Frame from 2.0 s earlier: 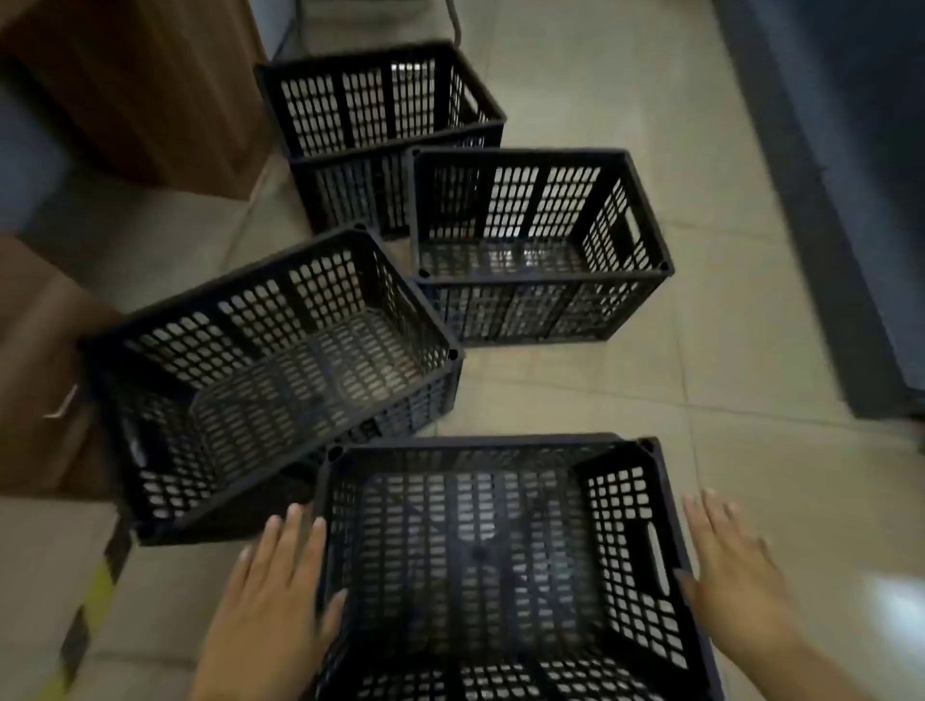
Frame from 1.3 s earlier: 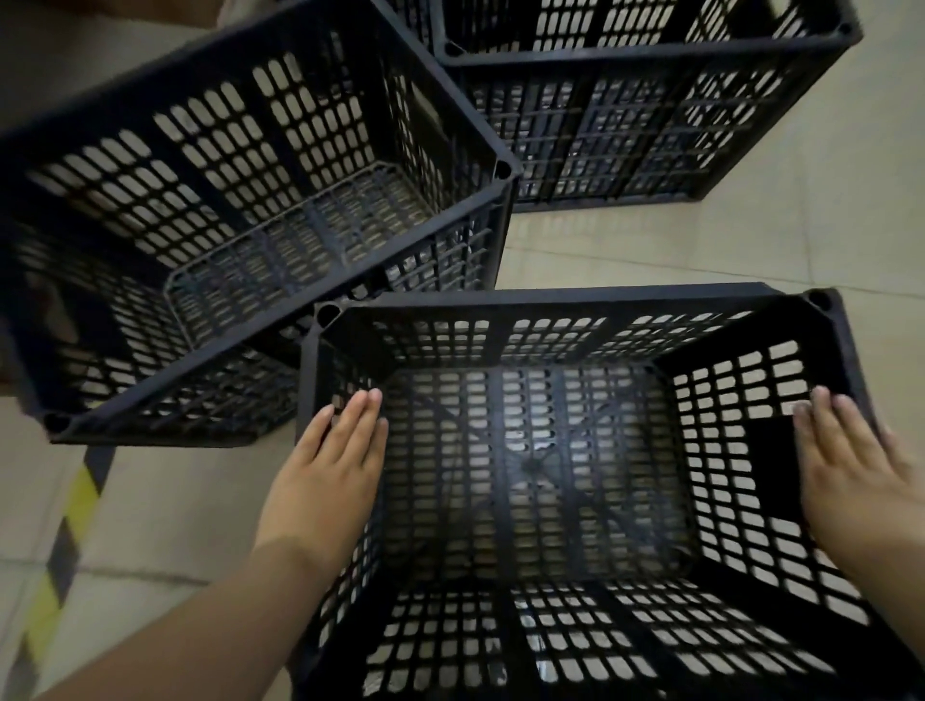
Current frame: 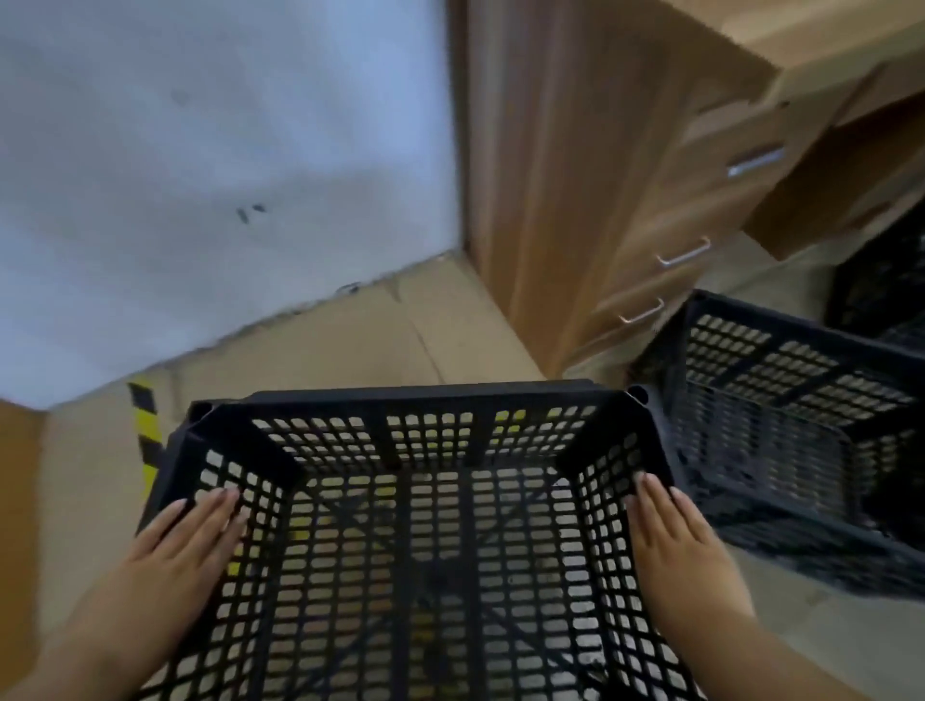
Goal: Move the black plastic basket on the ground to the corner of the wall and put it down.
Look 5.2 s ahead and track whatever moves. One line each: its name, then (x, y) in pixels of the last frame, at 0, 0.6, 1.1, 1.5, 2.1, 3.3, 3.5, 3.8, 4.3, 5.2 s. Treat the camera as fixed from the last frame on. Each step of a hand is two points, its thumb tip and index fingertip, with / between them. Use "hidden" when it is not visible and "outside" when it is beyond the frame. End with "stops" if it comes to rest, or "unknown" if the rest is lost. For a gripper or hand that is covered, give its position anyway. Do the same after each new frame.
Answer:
black plastic basket: (426, 556) (156, 410) (140, 395) (146, 403) (146, 381) stops
black plastic basket: (788, 441) (788, 441) (788, 441) (788, 441) (788, 441) (788, 441) (788, 441) (788, 441) (801, 436) (738, 483)
left hand: (222, 563)/(256, 510) outside outside outside (26, 355)/(55, 325) (756, 450)/(798, 390) (800, 395)/(813, 344) (764, 366)/(765, 331) (688, 354)/(720, 327) (576, 431)/(598, 389)
right hand: (632, 558)/(610, 476) (261, 328)/(298, 322) (223, 326)/(232, 309) (232, 338)/(231, 316) (220, 318)/(246, 301) outside outside outside outside outside/(922, 435)

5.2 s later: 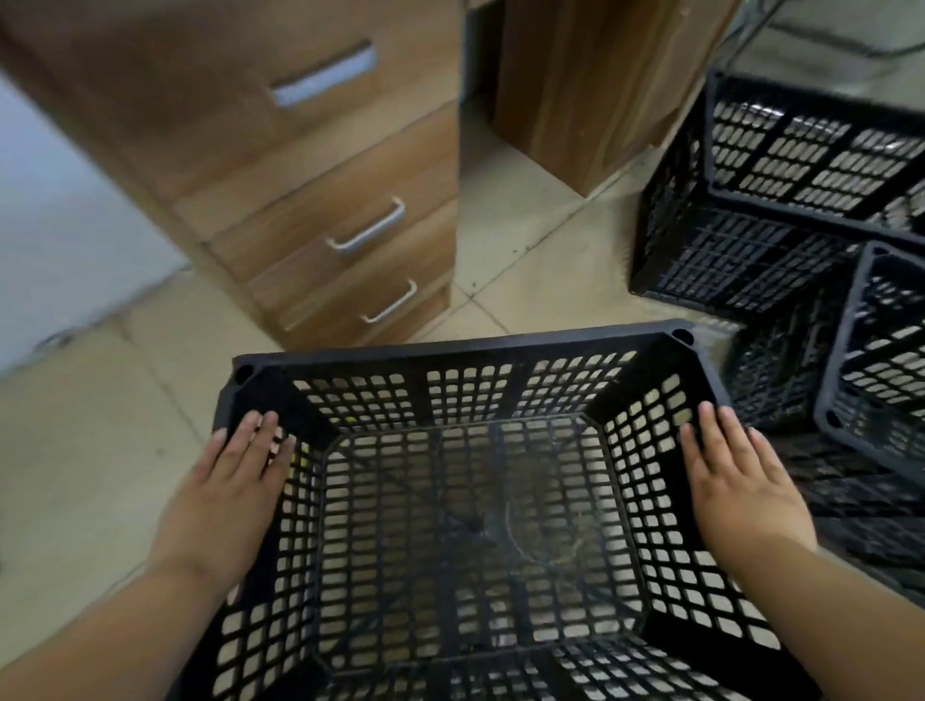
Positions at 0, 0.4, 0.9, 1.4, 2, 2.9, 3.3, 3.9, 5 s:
black plastic basket: (484, 520) (335, 565) (143, 564) (90, 472) (76, 380) (66, 354) stops
left hand: (239, 524)/(277, 447) outside outside outside outside outside outside (145, 575)/(235, 420) outside
right hand: (711, 473)/(666, 411) (506, 518)/(489, 449) (157, 469)/(166, 403) (118, 338)/(157, 319) (117, 238)/(79, 208) (48, 246)/(15, 203) outside (538, 405)/(549, 264) outside

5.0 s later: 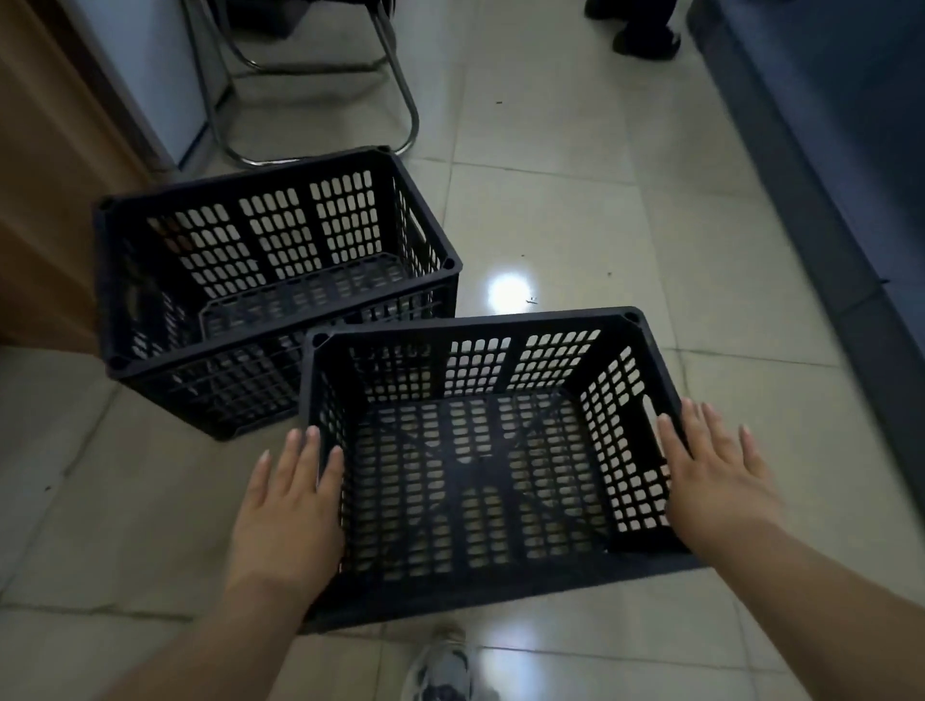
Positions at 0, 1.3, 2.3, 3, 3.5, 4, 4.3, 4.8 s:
black plastic basket: (491, 463) (409, 573) hidden hidden hidden hidden hidden hidden
left hand: (337, 489)/(337, 418) (139, 590)/(153, 505) unknown
right hand: (685, 475)/(669, 398) (622, 478)/(592, 410) unknown

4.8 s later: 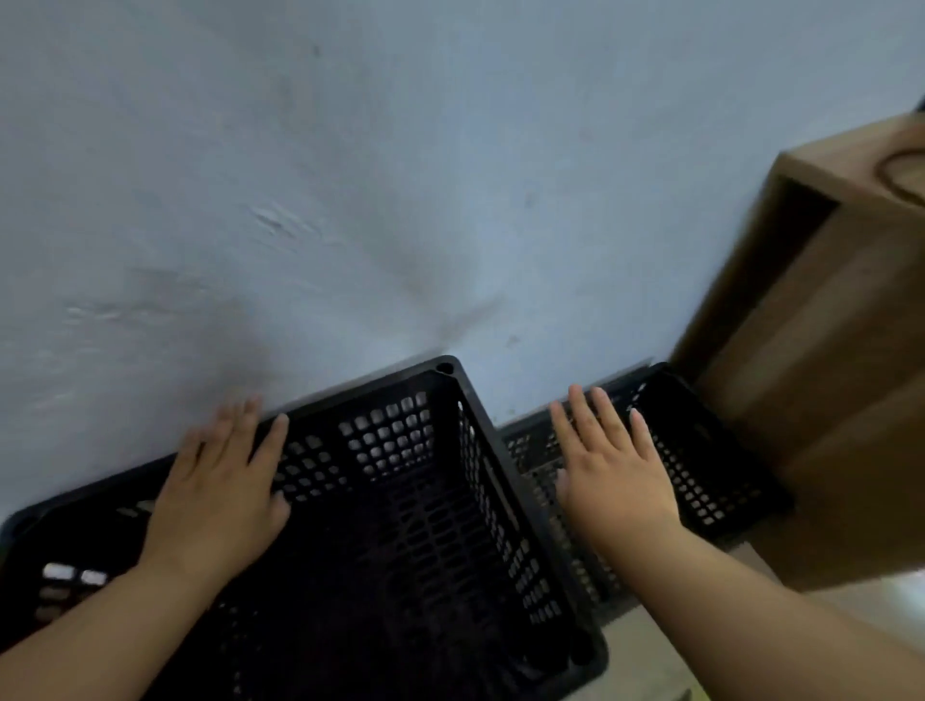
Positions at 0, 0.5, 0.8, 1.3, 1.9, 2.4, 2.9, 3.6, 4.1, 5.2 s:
left hand: (269, 521)/(266, 435) outside outside outside outside outside outside outside outside unknown
right hand: (558, 449)/(559, 381) outside unknown

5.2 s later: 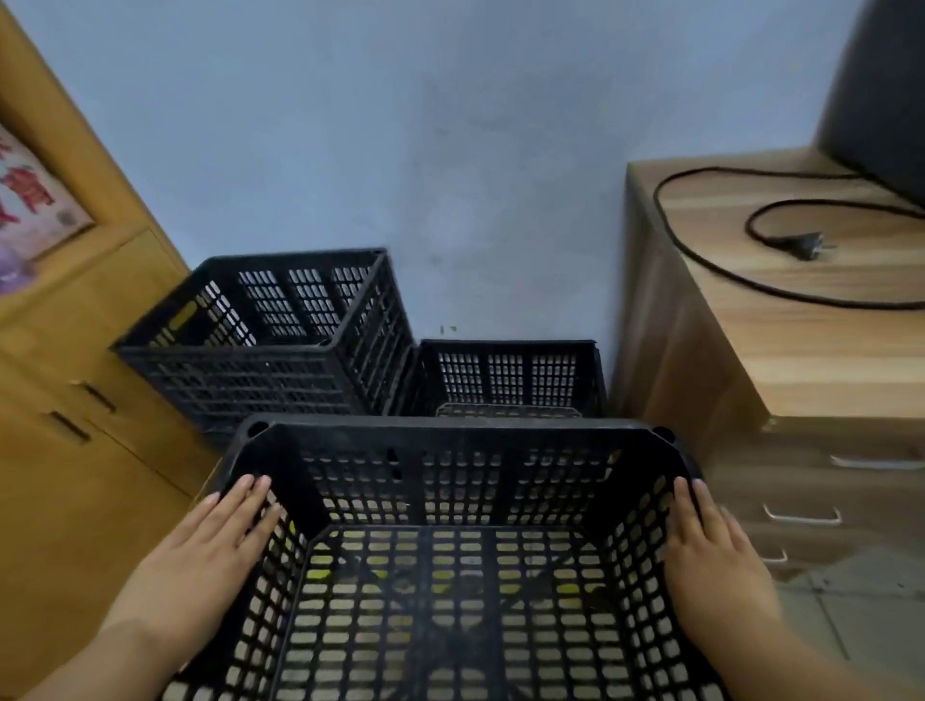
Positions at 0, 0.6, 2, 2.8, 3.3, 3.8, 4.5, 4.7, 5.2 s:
black plastic basket: (275, 347) (275, 347) (275, 347) (275, 347) (332, 359) (330, 370) stops
black plastic basket: (455, 578) (484, 396) (486, 305) (414, 294) stops
left hand: (178, 609)/(272, 526) (351, 363)/(385, 329) (393, 282)/(412, 260) (186, 288)/(183, 257) (168, 331)/(172, 297) (179, 317)/(176, 285) (178, 318)/(190, 284) stops
right hand: (661, 534)/(658, 478) (632, 373)/(598, 360) (601, 291)/(592, 253) (323, 305)/(340, 274) (350, 327)/(355, 297) (353, 311)/(357, 282) stops

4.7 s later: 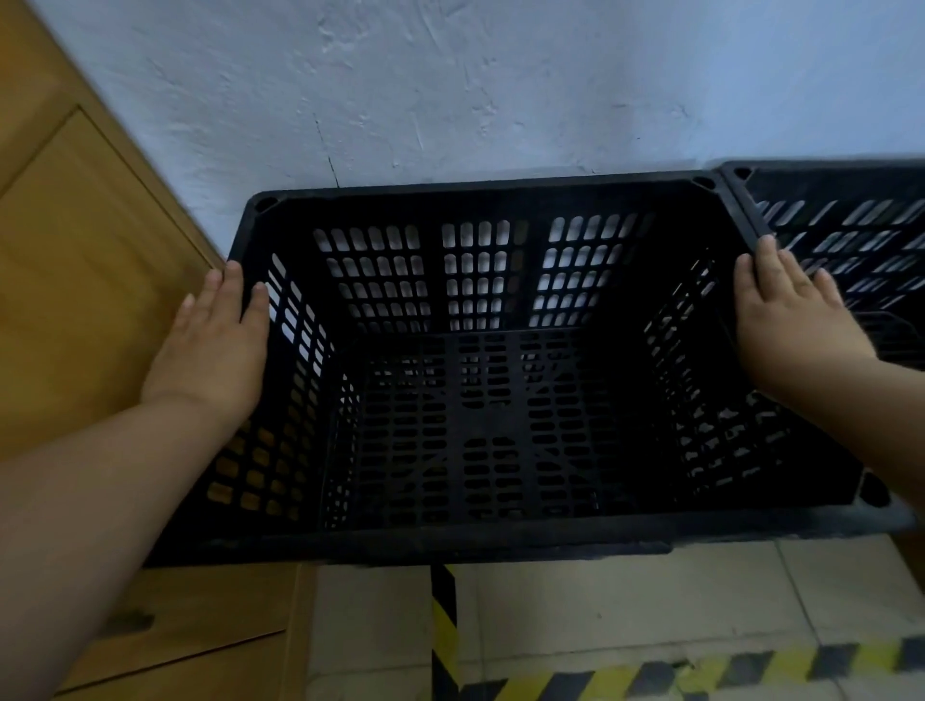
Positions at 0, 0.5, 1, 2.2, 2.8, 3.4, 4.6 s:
black plastic basket: (488, 383) (489, 392) (476, 408) (460, 398) (398, 365) stops
black plastic basket: (853, 267) (853, 267) (853, 267) (853, 267) (853, 267) outside outside
left hand: (242, 361)/(253, 271) (240, 354)/(256, 268) (215, 368)/(240, 281) (219, 401)/(229, 296) (707, 320)/(693, 213) (747, 306)/(751, 239) unknown
right hand: (766, 323)/(748, 249) (755, 323)/(749, 253) (740, 334)/(733, 256) (713, 297)/(712, 220) outside outside unknown

